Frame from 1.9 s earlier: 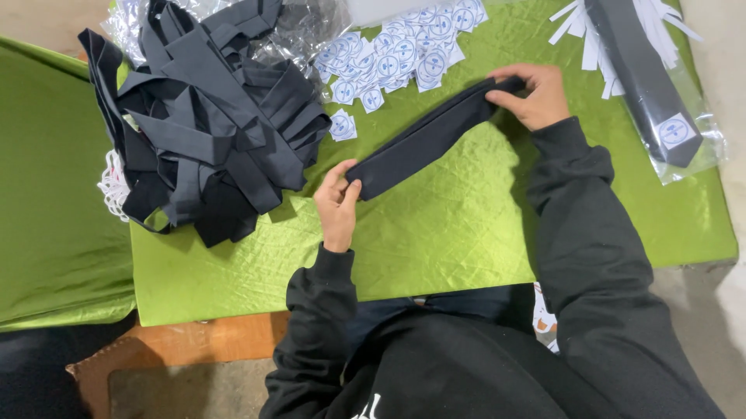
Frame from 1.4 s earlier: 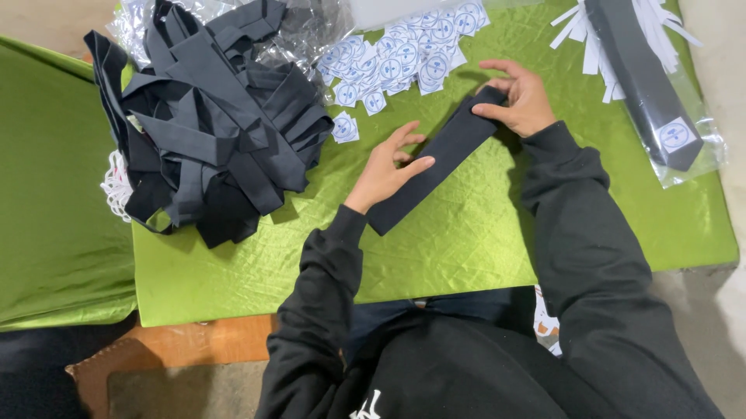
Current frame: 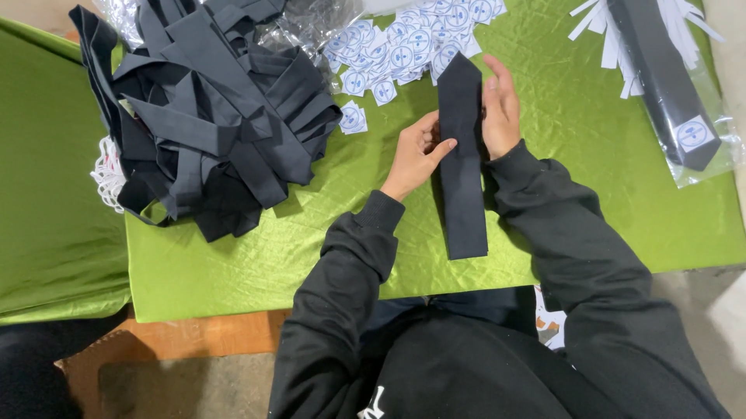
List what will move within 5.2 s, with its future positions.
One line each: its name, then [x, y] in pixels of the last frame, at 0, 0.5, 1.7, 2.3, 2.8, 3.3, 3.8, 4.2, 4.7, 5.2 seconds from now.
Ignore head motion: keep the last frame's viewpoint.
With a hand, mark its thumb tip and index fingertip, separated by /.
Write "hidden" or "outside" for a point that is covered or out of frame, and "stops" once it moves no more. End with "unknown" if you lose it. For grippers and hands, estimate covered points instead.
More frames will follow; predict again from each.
dark folded necktie: [463, 159] [460, 158] [452, 164] [454, 162] [449, 166] [454, 182] [452, 177] [452, 174] [448, 169] [454, 167]
left hand: [454, 139]/[454, 108] [451, 133]/[453, 106] [414, 114]/[438, 116] [416, 112]/[441, 120] [451, 133]/[447, 112] [456, 147]/[453, 143] [456, 143]/[455, 142] [454, 140]/[457, 125] [453, 134]/[453, 108] [453, 138]/[443, 103]
right hand: [478, 87]/[482, 58] [455, 101]/[456, 102] [449, 102]/[463, 134] [464, 98]/[467, 132] [449, 106]/[457, 122] [463, 98]/[468, 112] [483, 72]/[469, 97] [468, 89]/[476, 115] [475, 92]/[463, 101] [468, 97]/[472, 119]

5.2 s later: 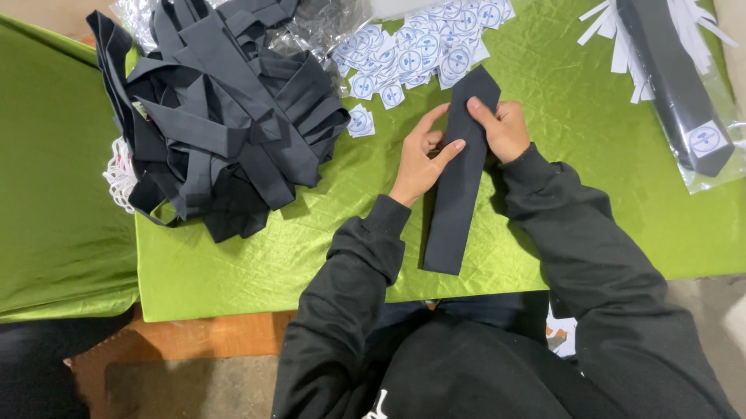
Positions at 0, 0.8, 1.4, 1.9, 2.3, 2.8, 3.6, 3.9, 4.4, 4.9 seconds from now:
dark folded necktie: [459, 171] [467, 172] [474, 178] stops
white label with blue logo: [392, 95] [392, 95] [431, 108] [463, 118] [462, 114] [469, 113] [457, 116] [463, 121] stops
left hand: [459, 142]/[449, 108] [464, 270]/[470, 255] [397, 100]/[401, 95] [457, 130]/[461, 105] [453, 123]/[444, 105] [438, 121]/[445, 101] [451, 125]/[448, 98] [454, 123]/[452, 107] [414, 107]/[421, 85] [435, 125]/[457, 105]
right hand: [474, 102]/[477, 123] [451, 108]/[474, 102] [506, 79]/[497, 81] [474, 109]/[472, 98] [469, 117]/[469, 114] [465, 122]/[467, 104] [474, 117]/[461, 101] [469, 113]/[467, 100] [464, 114]/[463, 104] [479, 94]/[471, 85]

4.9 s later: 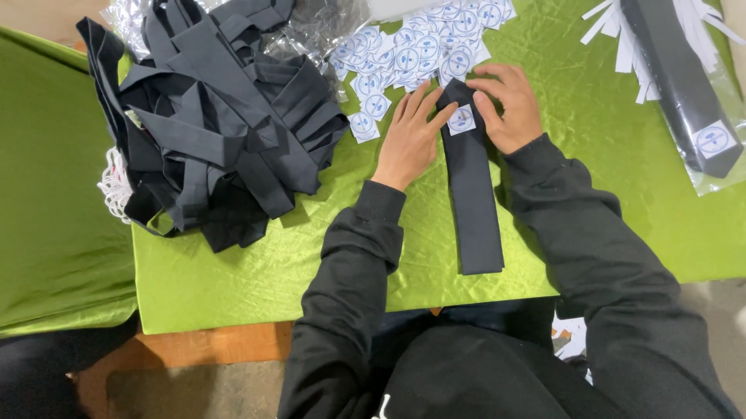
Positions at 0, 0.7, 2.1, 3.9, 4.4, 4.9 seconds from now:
left hand: [432, 124]/[454, 104] [427, 117]/[439, 90] [448, 127]/[455, 113] [433, 114]/[442, 104] [432, 114]/[443, 103] [414, 97]/[409, 71]
right hand: [476, 93]/[468, 83] [459, 77]/[454, 69] [466, 133]/[467, 110] unknown

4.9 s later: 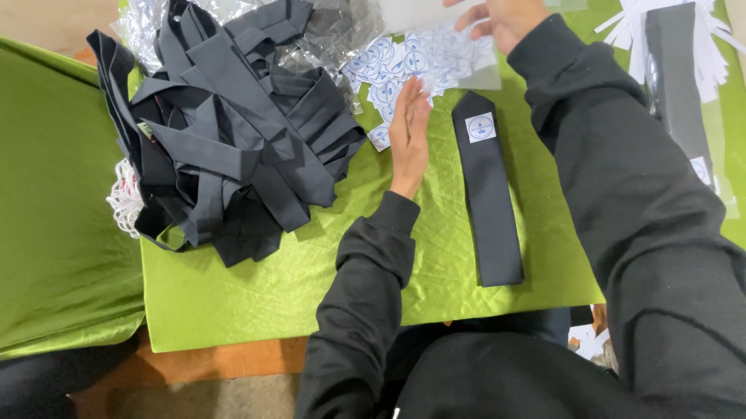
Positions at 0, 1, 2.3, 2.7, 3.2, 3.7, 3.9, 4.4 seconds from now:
dark folded necktie: [488, 190] [488, 189] [475, 205] [474, 194] [472, 193] [468, 192] stops
white label with blue logo: [480, 127] [477, 126] [471, 143] [475, 133] [475, 133] [465, 132] stops
clear plastic sleeve: [457, 47] [438, 59] [456, 72] [455, 66] [453, 68] [448, 68] [444, 68] [449, 66]
left hand: [423, 103]/[417, 78] [424, 98]/[411, 84] [444, 113]/[436, 88] [446, 121]/[440, 93] [452, 127]/[451, 98] [445, 120]/[416, 90] [444, 123]/[446, 108] [448, 119]/[452, 107]
right hand: outside [475, 116]/[496, 92] [467, 138]/[498, 90] [470, 127]/[499, 87] [467, 126]/[495, 89] [468, 124]/[488, 86] [474, 133]/[486, 90] [471, 128]/[485, 93]

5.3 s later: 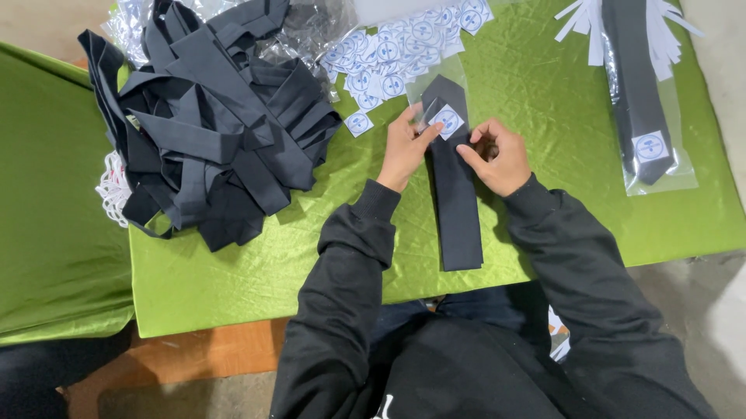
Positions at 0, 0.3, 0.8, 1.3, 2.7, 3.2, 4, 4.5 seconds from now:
dark folded necktie: [453, 175] [453, 174] [455, 178] [453, 176] [462, 175] [469, 173] [459, 168] [467, 143]
white label with blue logo: [446, 121] [445, 121] [439, 121] [449, 119] [450, 123] [445, 114] [451, 111] [468, 88]
clear plastic sleeve: [434, 61] [432, 63] [434, 64] [434, 67] [435, 81] [440, 87] [454, 117] [466, 132]
left hand: [437, 123]/[425, 101] [428, 109]/[430, 102] [414, 103]/[427, 100] [419, 107]/[430, 102] [445, 143]/[433, 122] [455, 153]/[431, 137] [441, 194]/[442, 178] [462, 208]/[461, 182]
right hand: [459, 146]/[473, 141] [457, 141]/[458, 140] [445, 147]/[438, 138] [447, 147]/[448, 124] [487, 232]/[467, 211] [489, 224]/[479, 203] [481, 250]/[473, 239] [478, 224]/[477, 217]

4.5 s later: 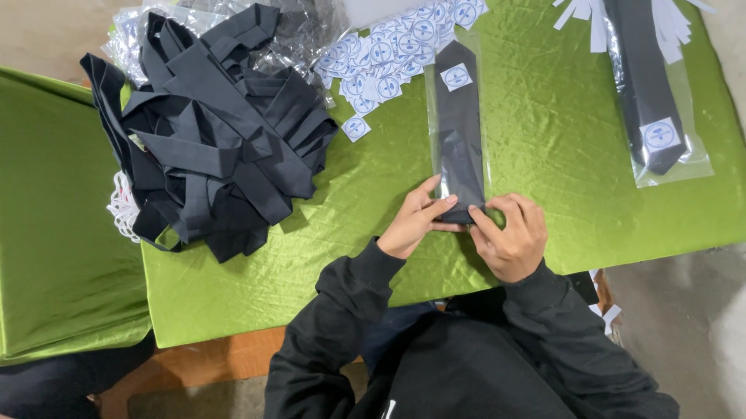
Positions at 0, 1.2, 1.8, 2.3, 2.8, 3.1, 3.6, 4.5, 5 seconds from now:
dark folded necktie: [459, 134] [442, 139] [423, 142] [429, 135] [426, 141] [428, 138] [431, 136] [425, 134] [428, 129]
white label with blue logo: [456, 77] [484, 106] [468, 108] [468, 107] [467, 108] [466, 109] [474, 107] hidden hidden
clear plastic sleeve: [457, 122] [449, 133] [430, 135] [436, 129] [434, 135] [436, 132] [438, 131] [433, 129] [435, 124]
left hand: [457, 200]/[457, 174] [372, 169]/[356, 150] [350, 168]/[339, 156] [406, 200]/[398, 168] [400, 192]/[399, 158] [381, 198]/[391, 160] [357, 180]/[368, 161] [344, 171]/[328, 151] [394, 178]/[383, 147]
right hand: [474, 216]/[473, 209] [514, 88]/[518, 78] [512, 74]/[508, 74] [380, 186]/[360, 161] [441, 124]/[445, 88] [476, 97]/[485, 62] [467, 133]/[471, 85] [500, 90]/[506, 73] [388, 168]/[371, 143]

